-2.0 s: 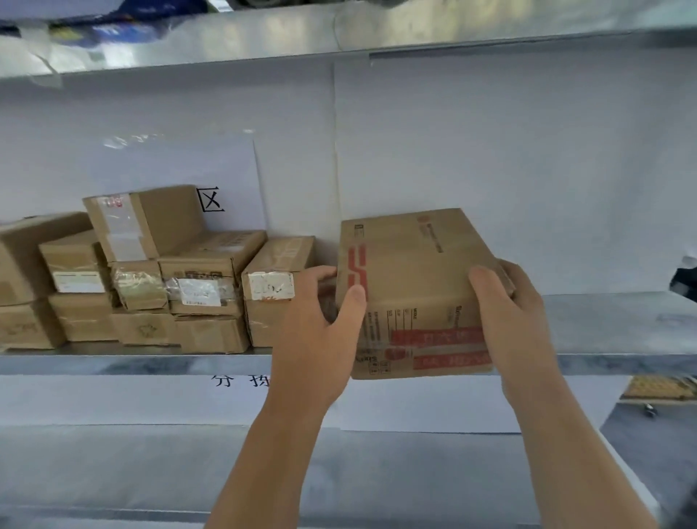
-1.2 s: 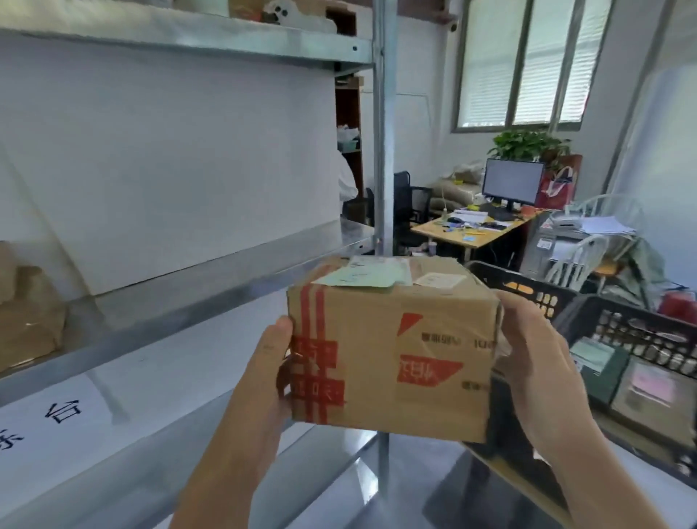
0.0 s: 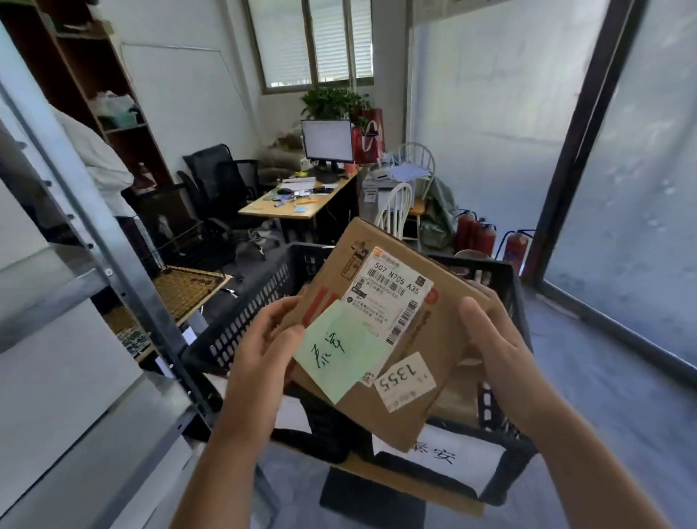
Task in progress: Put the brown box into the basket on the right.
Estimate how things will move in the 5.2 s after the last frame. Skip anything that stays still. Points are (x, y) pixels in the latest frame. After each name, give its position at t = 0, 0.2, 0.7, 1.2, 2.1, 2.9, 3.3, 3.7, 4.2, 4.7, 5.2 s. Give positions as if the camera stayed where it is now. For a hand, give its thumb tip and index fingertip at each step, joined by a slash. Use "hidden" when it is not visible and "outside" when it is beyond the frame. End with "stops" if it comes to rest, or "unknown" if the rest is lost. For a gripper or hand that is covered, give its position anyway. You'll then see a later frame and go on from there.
large brown box with green note and red tape: (381, 330) (366, 296) (437, 271) (439, 277) (430, 280) (433, 285) stops
left hand: (305, 323)/(309, 303) (311, 284)/(282, 273) (401, 278)/(381, 235) (418, 273)/(402, 251) (417, 275)/(403, 258) (293, 250)/(284, 225) outside unknown
right hand: (460, 304)/(451, 283) (437, 287)/(441, 299) (470, 294)/(507, 263) (463, 283)/(490, 268) (451, 281)/(477, 271) (339, 248)/(360, 203) (18, 487)/(37, 368) unknown

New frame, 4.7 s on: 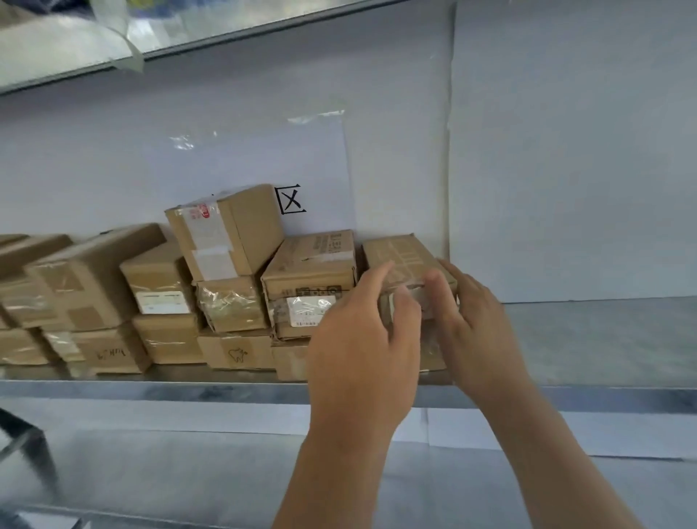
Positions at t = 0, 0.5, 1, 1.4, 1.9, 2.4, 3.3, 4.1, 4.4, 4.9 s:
narrow brown box with pink note: (405, 275) (462, 263) outside hidden hidden hidden hidden hidden hidden hidden
left hand: (403, 281)/(395, 252) (396, 339)/(385, 265) outside unknown
right hand: (437, 270)/(412, 270) (480, 351)/(524, 267) unknown

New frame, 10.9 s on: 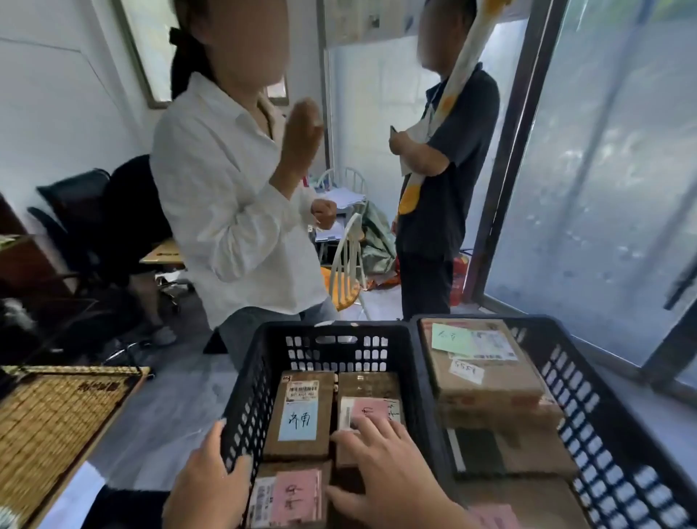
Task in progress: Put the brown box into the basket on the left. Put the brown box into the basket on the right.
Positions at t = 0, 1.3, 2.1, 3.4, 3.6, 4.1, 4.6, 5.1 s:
taped brown box with pink note and black print: hidden hidden hidden hidden outside outside outside (539, 528)

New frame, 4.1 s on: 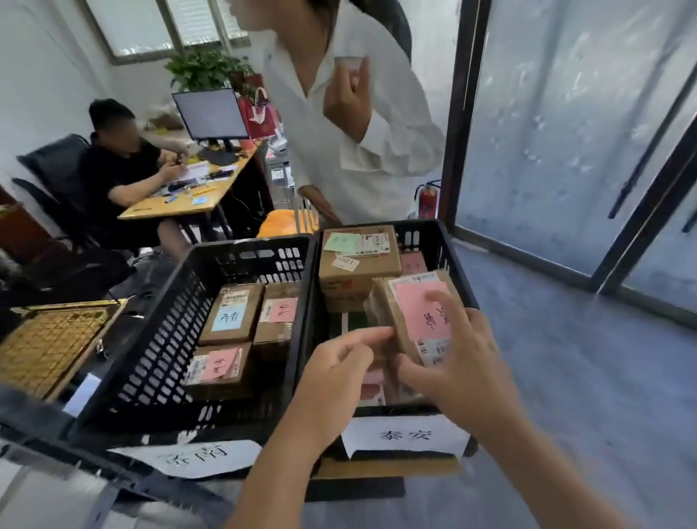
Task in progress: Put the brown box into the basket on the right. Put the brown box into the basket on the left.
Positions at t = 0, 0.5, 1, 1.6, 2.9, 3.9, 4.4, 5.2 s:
taped brown box with pink note and black print: (419, 325) (402, 335) (362, 357) (356, 352) stops
left hand: (362, 346)/(396, 326) (285, 330)/(290, 305) (278, 336)/(283, 316) (290, 316)/(284, 300) unknown
right hand: (398, 362)/(427, 295) (375, 358)/(407, 307) (371, 381)/(342, 341) (342, 335)/(325, 302) unknown

